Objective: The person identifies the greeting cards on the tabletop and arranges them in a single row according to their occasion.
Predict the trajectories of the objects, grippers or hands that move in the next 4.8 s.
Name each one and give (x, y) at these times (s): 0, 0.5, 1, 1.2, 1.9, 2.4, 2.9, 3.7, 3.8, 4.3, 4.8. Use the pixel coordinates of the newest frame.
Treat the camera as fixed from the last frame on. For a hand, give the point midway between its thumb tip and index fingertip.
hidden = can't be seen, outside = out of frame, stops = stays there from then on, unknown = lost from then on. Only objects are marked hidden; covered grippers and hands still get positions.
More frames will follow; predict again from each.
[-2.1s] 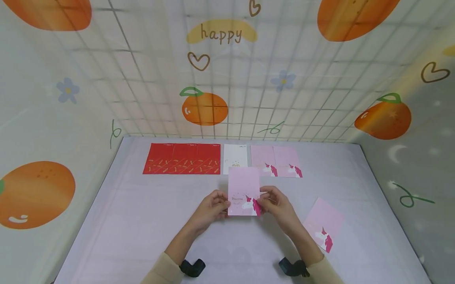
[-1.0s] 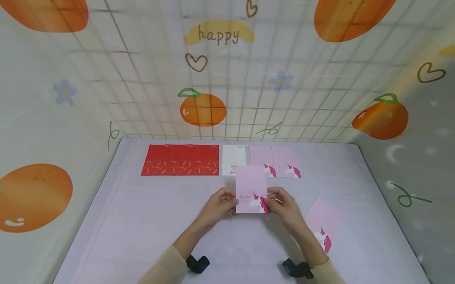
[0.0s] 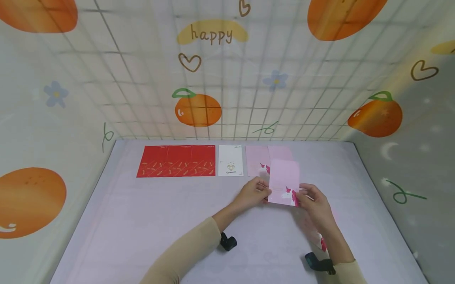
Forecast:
pink unicorn greeting card: (284, 183) (294, 183) (301, 179) (303, 176) (310, 159) (308, 159) stops
left hand: (268, 190) (278, 189) (285, 185) (287, 181) (293, 194) (294, 197) (299, 204) (300, 205) (300, 204) (306, 204) (307, 203)
right hand: (295, 189) (305, 187) (313, 184) (314, 181) (321, 163) (320, 161) (318, 163) (320, 163) (321, 164) (335, 182) (339, 206)

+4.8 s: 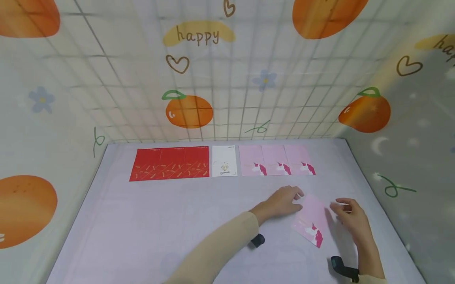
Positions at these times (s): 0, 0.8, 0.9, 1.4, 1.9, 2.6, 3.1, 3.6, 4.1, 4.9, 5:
pink unicorn greeting card: (313, 220) (313, 220) (313, 220) (313, 220) (314, 219) (314, 216) (310, 213) (296, 208) (277, 206) (252, 206) (250, 206)
left hand: (301, 201) (301, 203) (301, 204) (301, 204) (302, 204) (301, 201) (298, 201) (283, 197) (265, 196) (238, 201) (236, 202)
right hand: (332, 203) (326, 212) (326, 212) (326, 214) (330, 211) (330, 203) (327, 198) (311, 191) (291, 186) (261, 184) (259, 184)

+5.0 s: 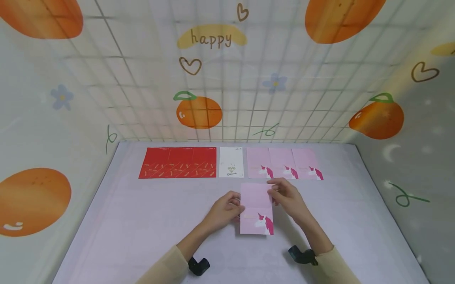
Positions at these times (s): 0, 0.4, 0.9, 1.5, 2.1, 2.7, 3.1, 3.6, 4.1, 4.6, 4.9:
pink unicorn greeting card: (257, 208) (252, 211) (242, 201) (238, 190) (240, 189) (243, 185) (243, 185) (247, 183) (263, 178) (284, 176) (293, 175)
left hand: (243, 203) (237, 206) (227, 196) (224, 187) (226, 187) (227, 195) (228, 195) (233, 193) (249, 187) (269, 184) (278, 184)
right hand: (266, 186) (261, 188) (256, 190) (251, 197) (253, 196) (255, 193) (256, 193) (260, 193) (275, 188) (295, 186) (304, 185)

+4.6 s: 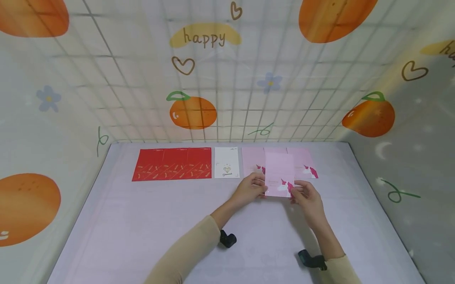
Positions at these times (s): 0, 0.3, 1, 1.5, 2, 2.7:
pink unicorn greeting card: (279, 175) (288, 174) (299, 175) (318, 166) (326, 161) (328, 162)
left hand: (265, 184) (274, 184) (283, 185) (281, 184) (277, 185) (266, 189)
right hand: (291, 185) (299, 184) (311, 184) (330, 174) (338, 168) (340, 168)

